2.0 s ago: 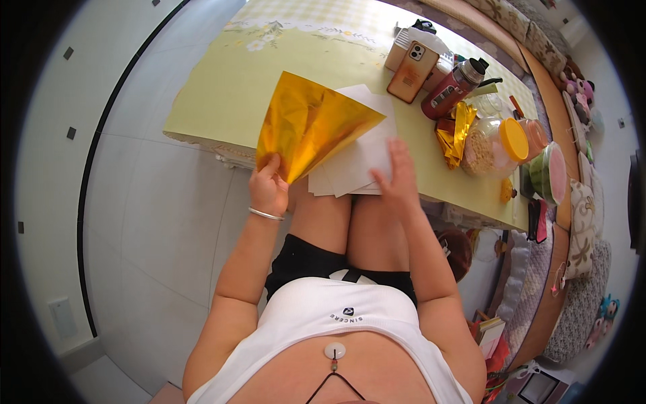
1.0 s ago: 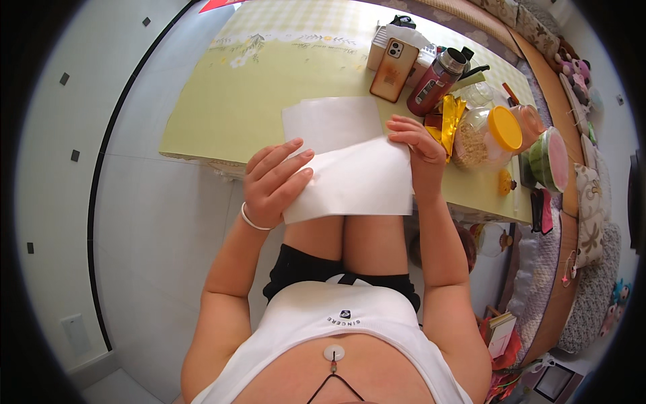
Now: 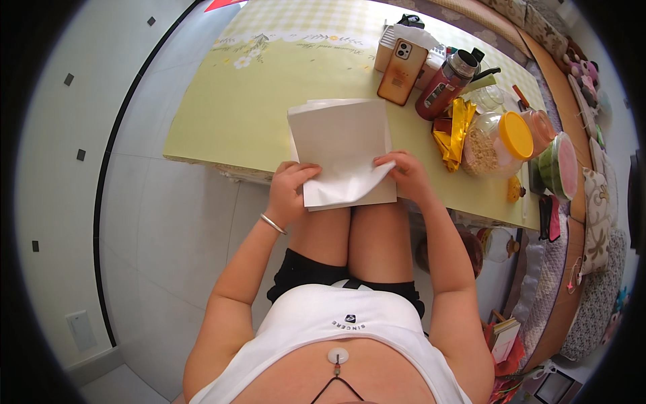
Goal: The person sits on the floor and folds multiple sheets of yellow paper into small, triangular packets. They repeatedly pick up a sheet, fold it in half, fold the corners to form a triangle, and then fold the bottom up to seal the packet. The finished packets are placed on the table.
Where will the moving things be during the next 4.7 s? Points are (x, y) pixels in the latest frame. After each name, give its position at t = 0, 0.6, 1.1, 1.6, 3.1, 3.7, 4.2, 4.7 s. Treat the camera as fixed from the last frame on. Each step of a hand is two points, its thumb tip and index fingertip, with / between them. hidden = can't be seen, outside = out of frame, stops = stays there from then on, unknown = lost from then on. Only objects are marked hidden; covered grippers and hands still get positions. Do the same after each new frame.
gold foil paper sheet with white back: (341, 157) (339, 149) (340, 149) (337, 152) (343, 164) (344, 166) (345, 167) (353, 164)
left hand: (315, 183)/(317, 171) (308, 167)/(299, 174) (308, 162)/(307, 149) (307, 194)/(318, 167) (308, 163)/(299, 166) (311, 170)/(301, 171) (313, 184)/(328, 166) (337, 176)/(334, 171)
right hand: (384, 172)/(379, 163) (376, 149)/(385, 155) (377, 151)/(386, 153) (357, 189)/(365, 153) (378, 158)/(383, 162) (378, 162)/(385, 163) (358, 190)/(359, 162) (380, 171)/(376, 164)

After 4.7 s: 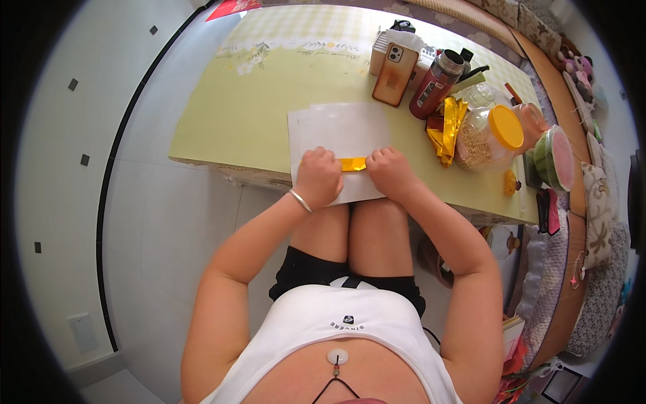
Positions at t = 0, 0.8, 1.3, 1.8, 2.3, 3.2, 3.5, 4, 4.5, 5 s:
gold foil paper sheet with white back: (351, 164) (346, 152) (341, 150) (340, 155) (334, 164) (335, 165) (336, 164) (336, 163) (336, 165) (342, 158)
left hand: (336, 175)/(333, 170) (331, 152)/(330, 149) (360, 199)/(361, 194) (334, 202)/(338, 179) (325, 182)/(316, 173) (348, 198)/(331, 162) (349, 201)/(330, 161) (348, 205)/(343, 164) (345, 215)/(338, 168) (321, 174)/(324, 161)
right hand: (377, 169)/(374, 163) (386, 171)/(372, 156) (387, 175)/(372, 162) (378, 190)/(375, 187) (356, 174)/(357, 171) (350, 150)/(358, 149) (350, 149)/(359, 149) (362, 147)/(365, 133) (332, 189)/(341, 151) (377, 173)/(374, 161)

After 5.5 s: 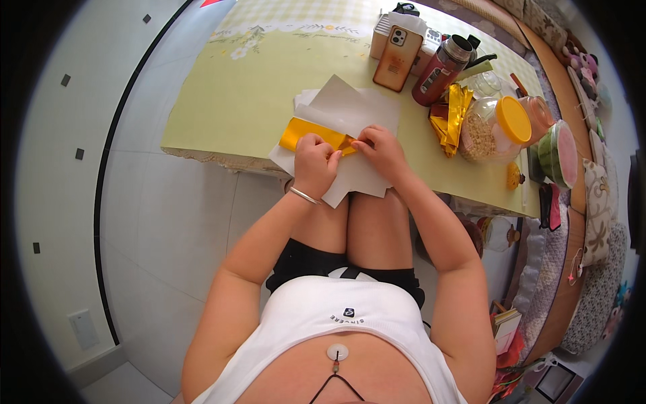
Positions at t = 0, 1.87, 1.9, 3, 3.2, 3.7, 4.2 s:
gold foil paper sheet with white back: (323, 134) (334, 150) (334, 150) (337, 147) (336, 147) (341, 152) (341, 152)
left hand: (337, 153)/(330, 156) (319, 169)/(318, 162) (316, 168)/(314, 161) (309, 156)/(302, 154) (305, 165)/(309, 149) (327, 157)/(315, 145) (325, 152)/(310, 135)
right hand: (354, 146)/(361, 144) (337, 170)/(345, 164) (336, 169)/(345, 165) (338, 162)/(330, 145) (338, 162)/(328, 145) (361, 142)/(353, 122) (355, 132)/(326, 111)

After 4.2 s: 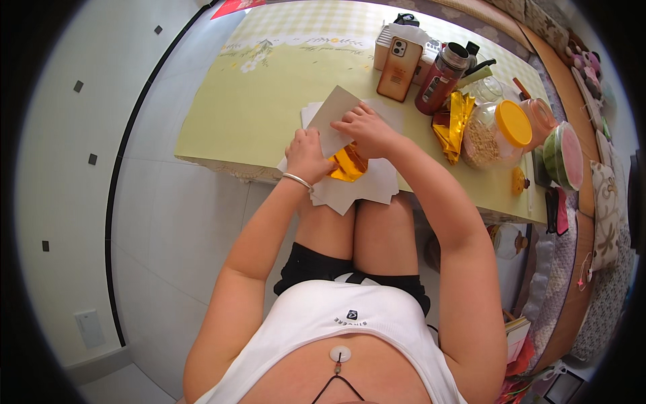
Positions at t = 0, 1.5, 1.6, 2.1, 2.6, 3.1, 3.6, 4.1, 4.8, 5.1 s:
gold foil paper sheet with white back: (347, 162) (345, 163) (343, 165) (346, 164) (336, 140) (339, 141) (357, 133) (466, 115) (459, 114) (457, 124)
gold foil paper sheet with white back: (340, 189) (340, 189) (340, 189) (340, 189) (340, 189) (340, 189) (340, 189) (340, 189) (340, 189) (344, 169)
left hand: (332, 162)/(317, 146) (321, 179)/(321, 168) (328, 184)/(326, 166) (322, 176)/(322, 164) (305, 155)/(303, 151) (304, 153)/(305, 148) (318, 163)/(316, 150) (335, 185)/(334, 163) (335, 186)/(335, 162) (340, 173)/(335, 151)
right hand: (361, 143)/(332, 123) (360, 155)/(349, 142) (352, 164)/(342, 148) (373, 161)/(365, 138) (369, 144)/(366, 137) (377, 138)/(371, 137) (398, 147)/(393, 143) (476, 146)/(477, 133) (427, 149)/(433, 136) (371, 195)/(355, 165)

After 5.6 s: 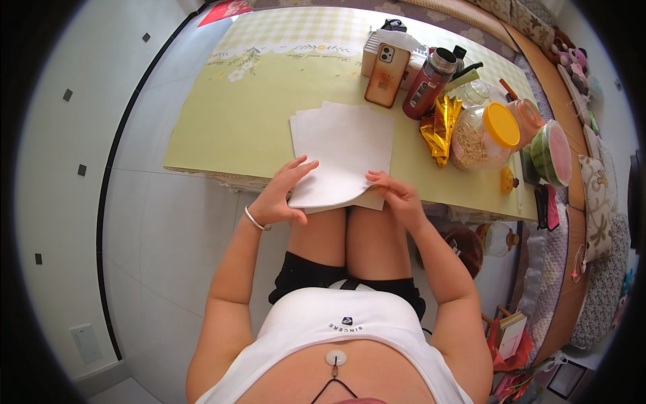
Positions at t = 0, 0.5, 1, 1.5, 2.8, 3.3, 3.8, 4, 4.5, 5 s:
gold foil paper sheet with white back: (338, 172) (343, 170) (341, 162) (343, 161) (343, 166) (340, 162) (340, 172) (339, 172) (341, 174) (351, 172)
left hand: (315, 210)/(316, 166) (318, 193)/(321, 176) (308, 172)/(299, 177) (307, 172)/(299, 174) (305, 158)/(304, 146) (306, 151)/(306, 154) (307, 165)/(300, 166) (306, 166)/(298, 167) (307, 167)/(308, 150) (312, 179)/(331, 169)
right hand: (380, 190)/(370, 184) (379, 170)/(376, 170) (374, 163)/(381, 168) (374, 163)/(382, 168) (365, 160)/(382, 144) (377, 149)/(376, 153) (373, 167)/(378, 174) (372, 175)/(379, 180) (372, 175)/(379, 180) (337, 201)/(342, 172)

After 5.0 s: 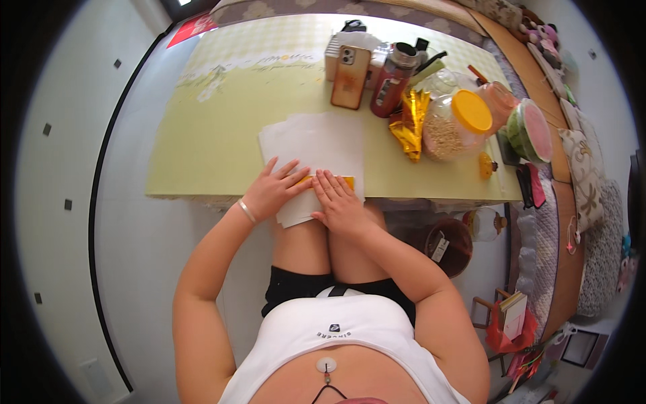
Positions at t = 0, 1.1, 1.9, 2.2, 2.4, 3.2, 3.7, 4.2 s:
gold foil paper sheet with white back: (317, 182) (326, 176) (311, 174) (314, 171) (316, 165) (312, 157) stops
left hand: (289, 190)/(307, 178) (291, 183)/(310, 186) (293, 193)/(291, 189) (291, 171)/(287, 173) (291, 165)/(285, 167) (321, 184)/(315, 160) (331, 196)/(316, 162) (329, 208)/(316, 166)
right hand: (316, 209)/(318, 180) (358, 191)/(350, 181) (340, 188)/(341, 183) (341, 167)/(346, 165) (339, 160)/(346, 157) (341, 150)/(350, 147) (343, 145)/(351, 147) (314, 188)/(316, 158)

